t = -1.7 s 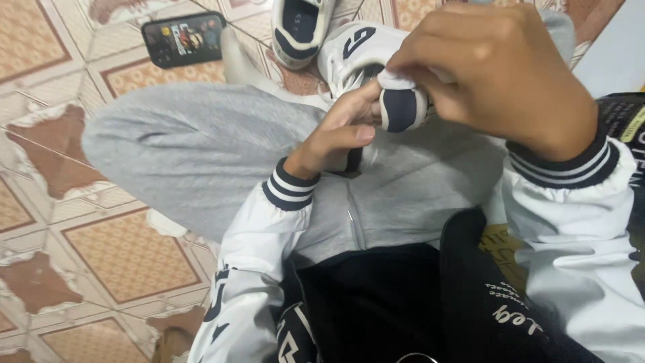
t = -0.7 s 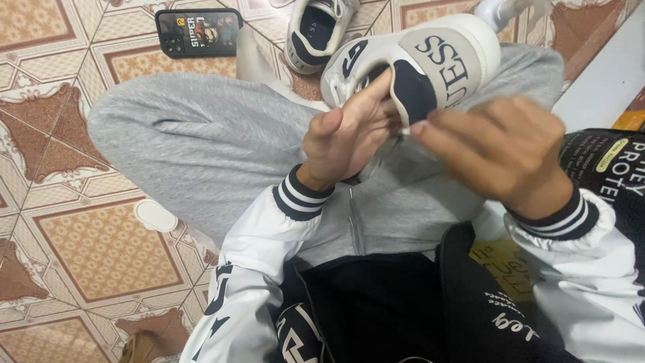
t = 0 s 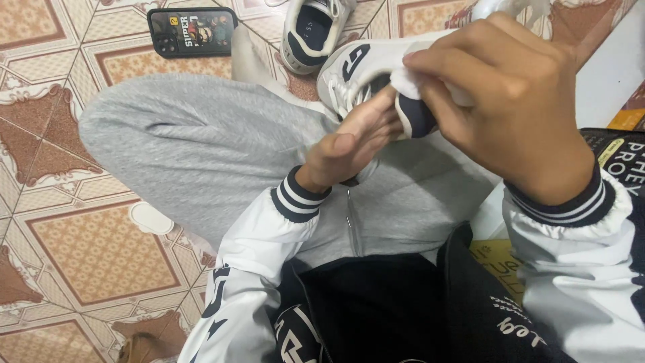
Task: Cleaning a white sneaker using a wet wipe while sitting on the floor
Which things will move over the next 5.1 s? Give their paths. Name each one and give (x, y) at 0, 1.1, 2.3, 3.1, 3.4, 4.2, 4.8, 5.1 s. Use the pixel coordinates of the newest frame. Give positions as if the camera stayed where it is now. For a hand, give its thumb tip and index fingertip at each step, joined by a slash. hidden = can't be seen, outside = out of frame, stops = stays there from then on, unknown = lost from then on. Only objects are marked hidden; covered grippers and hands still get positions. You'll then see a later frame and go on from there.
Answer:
white Guess sneaker: (388, 71) (414, 62) (403, 77) (456, 27) (420, 23) (408, 31) (408, 32) (411, 37)
crumpled white wet wipe: (411, 77) (424, 114) hidden (523, 99) (458, 99) (450, 88) (447, 98) (451, 100)
left hand: (354, 139)/(420, 79) (320, 113)/(418, 48) (372, 127)/(453, 97) (341, 52)/(431, 24) (312, 30)/(391, 9) (319, 31)/(389, 14) (318, 34)/(391, 15) (320, 43)/(390, 20)
right hand: (415, 57)/(416, 62) (418, 123)/(417, 124) (429, 87)/(421, 80) (492, 54)/(490, 48) (442, 67)/(442, 66) (439, 63)/(434, 64) (434, 75)/(431, 75) (443, 73)/(438, 76)

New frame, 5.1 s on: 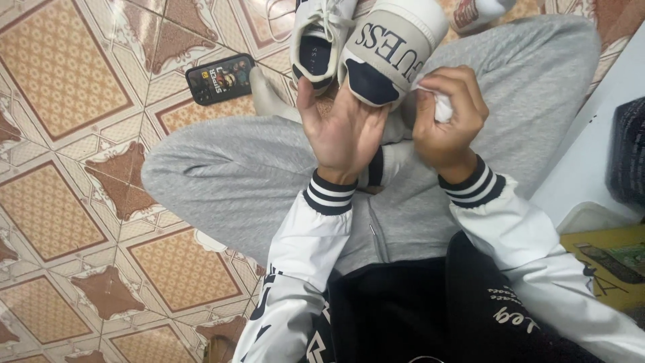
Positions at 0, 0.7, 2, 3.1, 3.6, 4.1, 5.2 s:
white Guess sneaker: (391, 50) (405, 56) (403, 98) (391, 93) (400, 95) (404, 94) (373, 94)
crumpled white wet wipe: (439, 104) (465, 102) (457, 98) hidden (441, 98) (415, 155) (391, 138)
left hand: (302, 79)/(373, 37) (319, 92)/(393, 53) (383, 153)/(405, 147) (372, 145)/(407, 131) (369, 146)/(409, 106) (362, 149)/(387, 105) (283, 128)/(352, 77)
right hand: (425, 80)/(423, 83) (450, 77)/(448, 78) (423, 100)/(418, 98) (403, 138)/(397, 147) (420, 94)/(419, 95) (438, 147)/(423, 157) (402, 145)/(391, 144)

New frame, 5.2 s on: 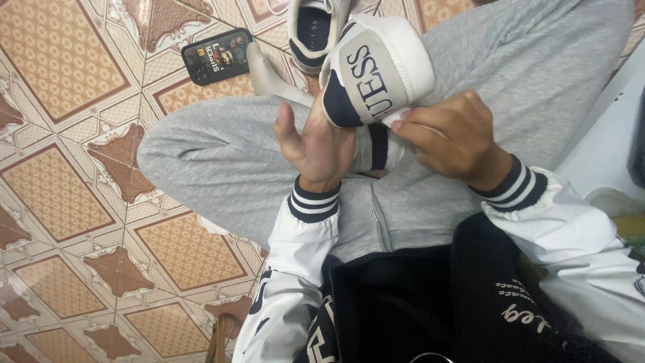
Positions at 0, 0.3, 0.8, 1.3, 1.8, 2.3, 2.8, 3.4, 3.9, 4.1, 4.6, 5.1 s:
white Guess sneaker: (376, 71) (375, 68) (384, 71) (387, 70) (382, 65) (385, 65) (387, 69) (369, 68) (349, 67) (343, 73) (343, 76) (390, 98)
crumpled white wet wipe: (395, 119) (434, 93) (434, 117) (413, 122) (394, 131) (432, 115) (464, 121) (398, 122) (385, 128) (409, 121) (409, 125) (475, 157)
left hand: (279, 108)/(354, 51) (300, 109)/(359, 59) (326, 120)/(369, 69) (317, 119)/(360, 66) (313, 116)/(360, 65) (319, 113)/(367, 61) (318, 115)/(361, 63) (276, 109)/(343, 50) (242, 108)/(315, 48) (238, 111)/(306, 53) (235, 117)/(310, 51) (314, 176)/(358, 90)
right hand: (407, 127)/(395, 126) (396, 79)/(393, 83) (413, 85)/(405, 73) (406, 108)/(398, 103) (378, 105)/(372, 96) (411, 85)/(404, 80) (439, 89)/(428, 84) (388, 102)/(379, 98) (366, 105)/(362, 107) (391, 94)/(381, 95) (382, 99)/(382, 99) (462, 116)/(458, 124)

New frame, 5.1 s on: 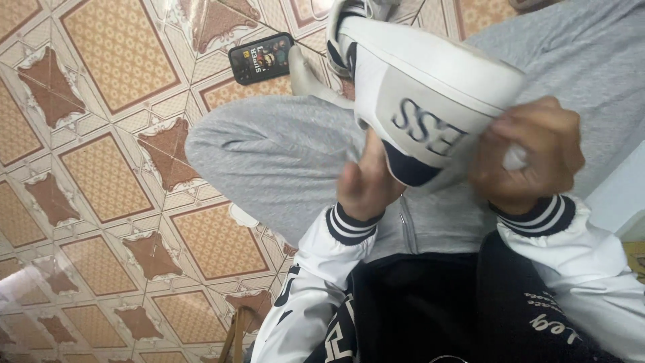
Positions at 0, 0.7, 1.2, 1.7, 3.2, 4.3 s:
white Guess sneaker: (428, 96) (353, 85) (361, 84) (375, 90) (388, 108) (379, 93)
crumpled white wet wipe: (514, 156) (529, 171) (453, 130) (458, 147) (461, 157) (411, 155)
left hand: (349, 167)/(395, 90) (468, 217)/(463, 120) (468, 226)/(463, 119) (384, 237)/(372, 103) (267, 158)/(362, 71) (339, 192)/(384, 100)
right hand: (502, 115)/(497, 123) (514, 130)/(486, 130) (476, 129)/(450, 139) (478, 146)/(459, 157) (443, 120)/(437, 135) (426, 161)/(403, 168)

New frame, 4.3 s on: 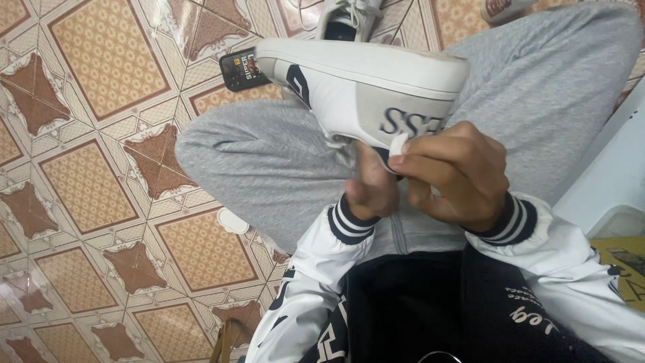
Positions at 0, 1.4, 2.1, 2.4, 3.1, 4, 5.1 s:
white Guess sneaker: (368, 93) (423, 98) (409, 78) (385, 39) outside outside outside
white Guess sneaker: (350, 20) (350, 20) (350, 20) (350, 20) (350, 20) outside (296, 84)
crumpled white wet wipe: (400, 146) (495, 91) (551, 39) (544, 37) (583, 23) (565, 27) (522, 34)
left hand: (331, 188)/(372, 101) (461, 204)/(429, 164) (293, 60)/(380, 22) (291, 6)/outside (495, 84)/(449, 48) (376, 13)/(365, 25) (339, 112)/(319, 99)
right hand: (414, 152)/(393, 158) (449, 71)/(453, 74) outside/(569, 7) (552, 3)/(562, 7) outside (573, 2)/(569, 2) (518, 17)/(522, 15)

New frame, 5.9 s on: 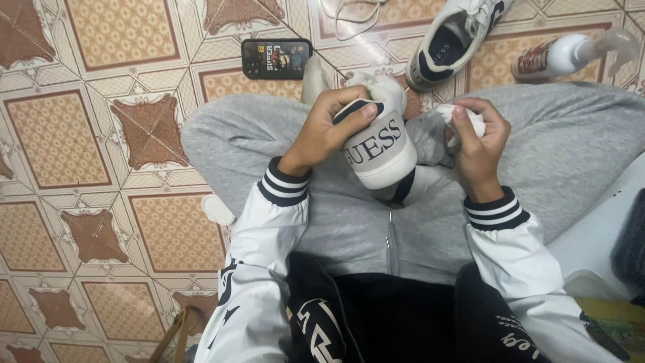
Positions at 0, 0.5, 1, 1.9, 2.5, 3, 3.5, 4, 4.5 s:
white Guess sneaker: (378, 131) (372, 139) (377, 137) (373, 142) (354, 156) (324, 168) (329, 171) (322, 172) (327, 171)
crumpled white wet wipe: (464, 123) (466, 120) (464, 120) (464, 120) (486, 170) (445, 165) (455, 161) (524, 145) (544, 132)
left hand: (377, 105)/(369, 124) (388, 124)/(385, 126) (377, 123)/(389, 128) (378, 124)/(372, 136) (386, 117)/(363, 136) (389, 128)/(391, 154) (394, 133)/(395, 154) (385, 130)/(376, 150) (377, 126)/(369, 143)
right hand: (455, 109)/(455, 106) (457, 103)/(456, 102) (454, 102)/(454, 101) (457, 102)/(457, 102) (434, 152)/(436, 150) (411, 147)/(412, 146) (434, 140)/(433, 145) (500, 123)/(501, 126) (511, 105)/(520, 109)

